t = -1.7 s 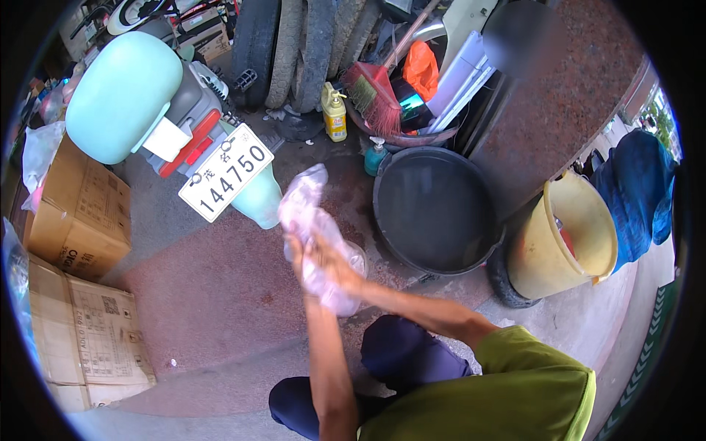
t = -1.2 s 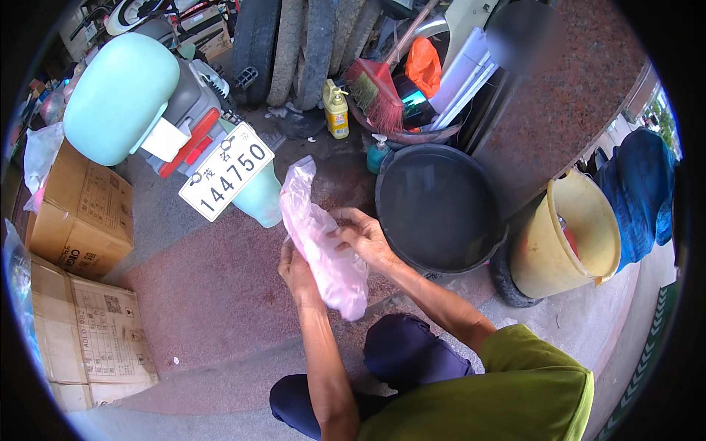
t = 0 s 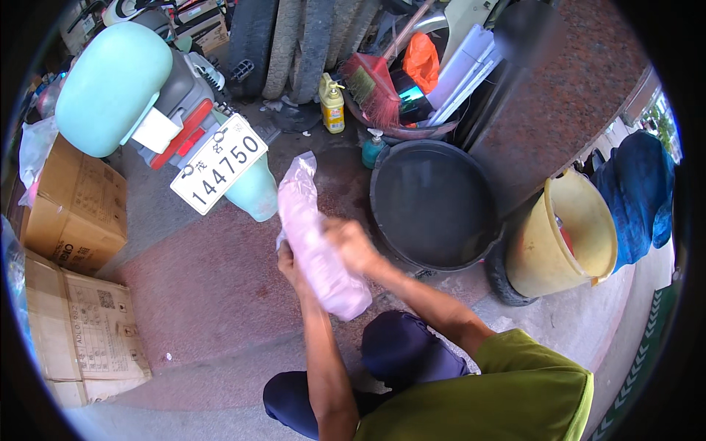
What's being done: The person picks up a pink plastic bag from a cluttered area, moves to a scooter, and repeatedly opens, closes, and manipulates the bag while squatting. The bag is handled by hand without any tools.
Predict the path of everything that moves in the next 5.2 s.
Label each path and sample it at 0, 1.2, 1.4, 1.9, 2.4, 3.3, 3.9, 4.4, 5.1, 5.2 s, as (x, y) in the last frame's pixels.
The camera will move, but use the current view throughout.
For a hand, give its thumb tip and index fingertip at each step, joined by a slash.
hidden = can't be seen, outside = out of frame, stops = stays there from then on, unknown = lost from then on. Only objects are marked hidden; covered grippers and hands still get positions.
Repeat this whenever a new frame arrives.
pink plastic bag: (317, 245) (330, 245) (311, 269) (332, 248) (324, 264) (334, 253) (335, 256) (331, 255) (330, 246) (329, 253)
left hand: (294, 240)/(301, 242) (305, 241)/(304, 250) (281, 228)/(296, 227) (276, 231)/(279, 247) (293, 244)/(299, 250) (274, 236)/(295, 242) (287, 247)/(293, 244) (319, 246)/(311, 237) (273, 241)/(286, 244) (275, 248)/(284, 253)
right hand: (324, 233)/(317, 233) (327, 204)/(325, 203) (303, 249)/(306, 249) (323, 223)/(336, 231) (285, 275)/(291, 268) (323, 197)/(328, 213) (346, 221)/(344, 220) (306, 242)/(311, 244) (335, 192)/(344, 211) (356, 184)/(357, 196)

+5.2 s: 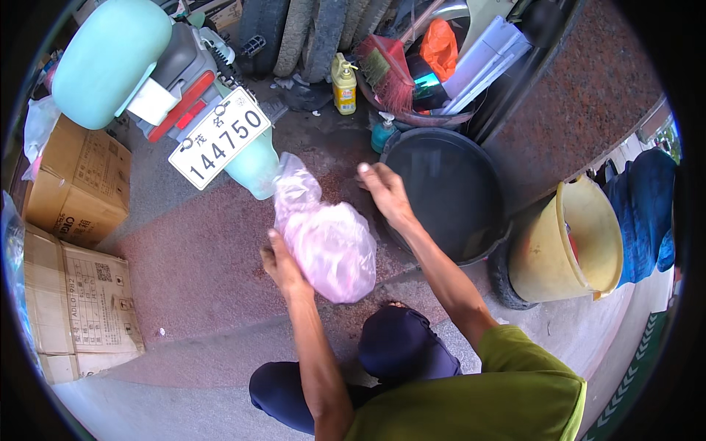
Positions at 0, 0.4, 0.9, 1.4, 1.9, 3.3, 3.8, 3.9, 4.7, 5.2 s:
pink plastic bag: (328, 237) (334, 232) (329, 232) (325, 228) (336, 227) (342, 219) (338, 224) (343, 219) (353, 216) (345, 219)
left hand: (272, 228)/(281, 234) (325, 237)/(325, 233) (298, 239)/(300, 238) (300, 229)/(304, 232) (315, 232)/(321, 233) (324, 229)/(335, 230) (288, 240)/(306, 227) (311, 249)/(320, 237) (322, 257)/(326, 248) (308, 257)/(315, 245)
right hand: (361, 167)/(362, 180) (339, 230)/(342, 226) (354, 244)/(357, 240) (344, 239)/(350, 230) (321, 221)/(329, 232) (329, 243)/(337, 243) (357, 187)/(353, 199) (371, 184)/(365, 199) (389, 229)/(382, 225) (373, 220)/(371, 210)

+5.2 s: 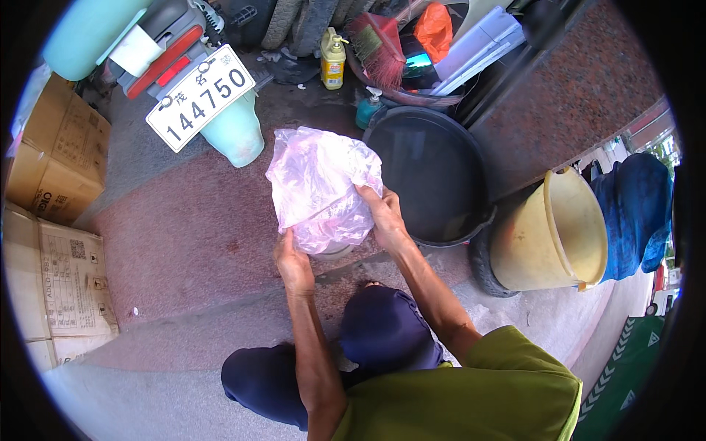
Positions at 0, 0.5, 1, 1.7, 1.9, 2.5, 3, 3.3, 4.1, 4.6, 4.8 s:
pink plastic bag: (324, 190) (324, 188) (318, 182) (325, 185) (342, 185) (318, 162) (319, 158) (309, 157) (317, 165) (297, 163) (293, 168)
small round container: (329, 249) (329, 249) (329, 249) (329, 249) (329, 249) (321, 227) stops
left hand: (284, 229)/(292, 217) (305, 233)/(298, 222) (296, 212)/(308, 215) (300, 210)/(312, 219) (346, 254)/(301, 236) (322, 243)/(297, 222) (293, 224)/(290, 220) (301, 219)/(302, 213) (275, 188)/(277, 195) (283, 189)/(292, 189) (280, 196)/(289, 191)
right hand: (354, 191)/(351, 182) (361, 204)/(353, 192) (301, 234)/(308, 230) (321, 202)/(328, 207) (352, 194)/(355, 205) (331, 156)/(332, 180) (352, 190)/(352, 183) (321, 207)/(321, 195) (339, 176)/(335, 165) (287, 217)/(291, 208) (285, 217)/(289, 212)

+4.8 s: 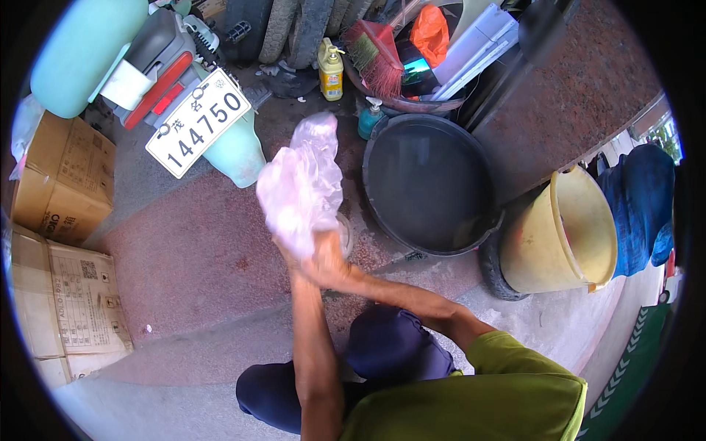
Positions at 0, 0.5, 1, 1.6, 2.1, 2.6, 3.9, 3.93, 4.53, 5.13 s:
pink plastic bag: (301, 185) (315, 196) (321, 200) (330, 195) (320, 195) (313, 199) (343, 201) (345, 201) (343, 213) (344, 239)
left hand: (289, 214)/(298, 208) (284, 216)/(299, 212) (302, 231)/(306, 221) (282, 228)/(283, 233) (316, 228)/(320, 224) (308, 232)/(319, 244) (282, 234)/(287, 243) (282, 235)/(287, 244) (304, 177)/(291, 175) (299, 188)/(313, 192)
right hand: (295, 235)/(299, 230) (313, 198)/(310, 200) (322, 218)/(323, 201) (361, 204)/(358, 191) (303, 227)/(313, 226) (315, 220)/(311, 216) (399, 175)/(397, 168) (404, 177)/(401, 169) (369, 190)/(362, 173) (299, 206)/(304, 216)

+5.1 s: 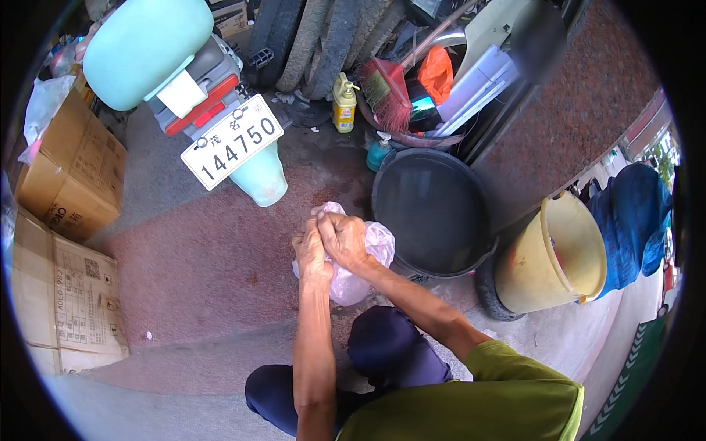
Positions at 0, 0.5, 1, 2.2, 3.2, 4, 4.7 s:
pink plastic bag: (351, 259) (350, 261) (347, 257) (324, 255) (354, 255) (355, 266) (358, 261)
left hand: (310, 212)/(322, 216) (302, 222)/(317, 226) (306, 215)/(301, 222) (298, 245)/(309, 240) (313, 235)/(309, 234) (313, 237)/(314, 222) (316, 243)/(318, 231)
right hand: (313, 228)/(316, 237) (319, 227)/(325, 234) (341, 234)/(328, 220) (291, 256)/(302, 261) (350, 202)/(347, 206) (326, 208)/(329, 201) (333, 198)/(332, 191)

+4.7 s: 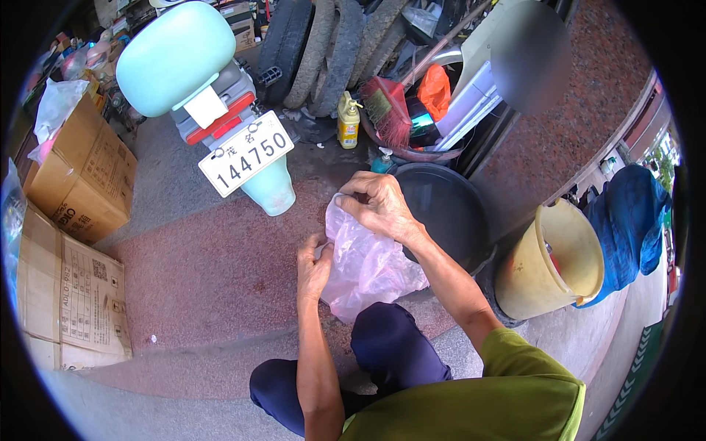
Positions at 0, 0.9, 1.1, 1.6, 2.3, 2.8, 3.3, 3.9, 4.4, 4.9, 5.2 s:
pink plastic bag: (365, 262) (364, 261) (356, 261) (349, 287) (353, 278) (341, 273) (344, 256) (338, 255) (362, 274) (338, 281) (344, 259)
left hand: (327, 248)/(329, 237) (325, 228)/(315, 221) (306, 219)/(311, 220) (289, 210)/(305, 217) (299, 210)/(313, 237) (261, 206)/(284, 211) (276, 220)/(284, 220) (270, 218)/(271, 220) (315, 228)/(324, 229) (289, 238)/(296, 235) (292, 242)/(289, 238)
right hand: (345, 203)/(344, 198) (341, 199)/(340, 197) (342, 219)/(343, 206) (298, 251)/(309, 248) (311, 232)/(319, 236) (328, 248)/(347, 234) (380, 218)/(378, 217) (354, 226)/(362, 216) (317, 236)/(324, 235) (330, 261)/(333, 225) (388, 232)/(389, 232)

